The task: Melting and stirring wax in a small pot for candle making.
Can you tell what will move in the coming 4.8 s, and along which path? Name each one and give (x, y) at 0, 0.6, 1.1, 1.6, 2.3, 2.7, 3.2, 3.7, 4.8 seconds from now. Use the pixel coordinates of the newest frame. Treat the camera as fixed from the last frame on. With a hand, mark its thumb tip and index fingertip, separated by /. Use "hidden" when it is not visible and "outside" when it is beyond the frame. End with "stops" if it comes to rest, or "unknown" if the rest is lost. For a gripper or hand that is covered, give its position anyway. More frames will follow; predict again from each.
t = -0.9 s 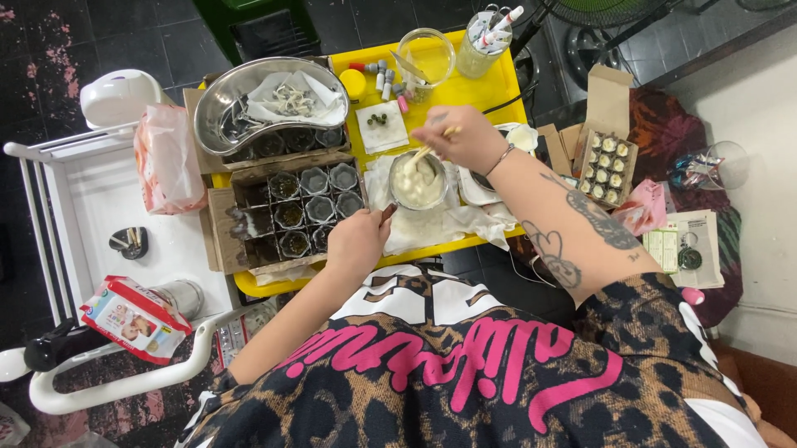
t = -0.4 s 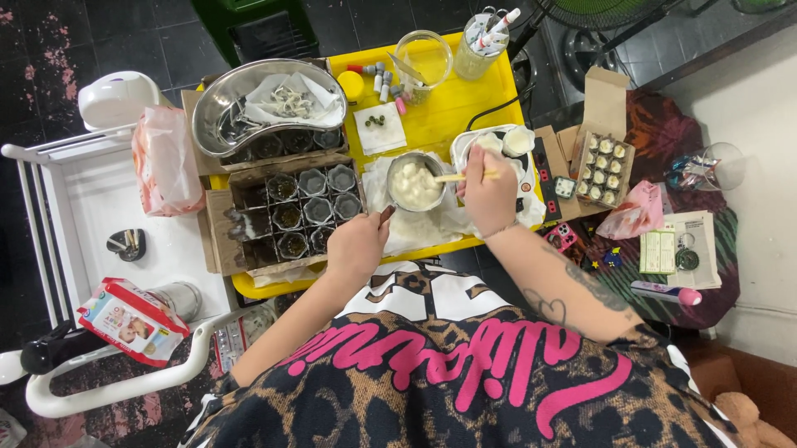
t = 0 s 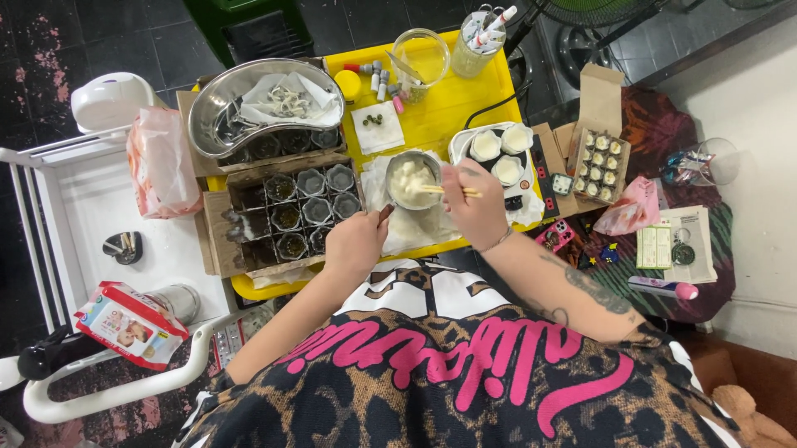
pair of wooden chopsticks: (448, 190) (430, 169) (397, 169) (414, 209) (415, 210) (449, 213) (449, 195) (446, 164) (447, 193)
right hand: (450, 167)/(446, 186) (408, 162)/(427, 173) (373, 158)/(393, 170) (395, 211)/(412, 213) (393, 206)/(406, 210) (440, 212)/(459, 219) (434, 192)/(455, 198) (441, 148)/(444, 167) (432, 188)/(441, 193)

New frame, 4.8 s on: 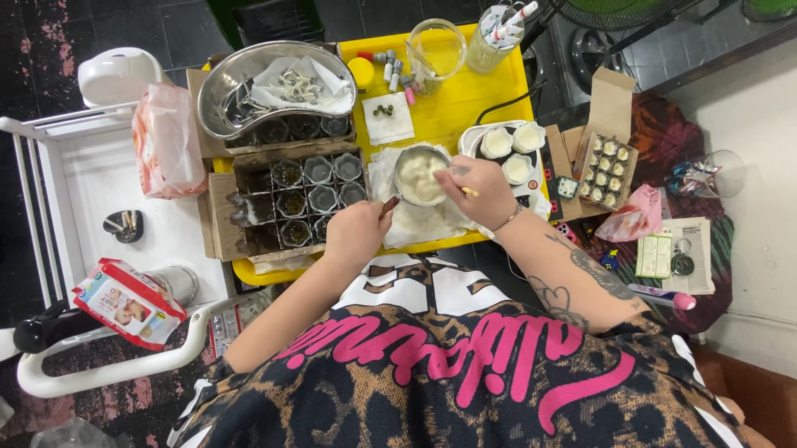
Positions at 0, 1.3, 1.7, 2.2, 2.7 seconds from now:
pair of wooden chopsticks: (453, 184) (437, 170) (454, 165) (427, 170) (452, 156)
right hand: (438, 178)/(447, 185) (421, 157)/(440, 173) (442, 151)/(455, 171) (405, 157)/(423, 168) (453, 127)/(452, 159)

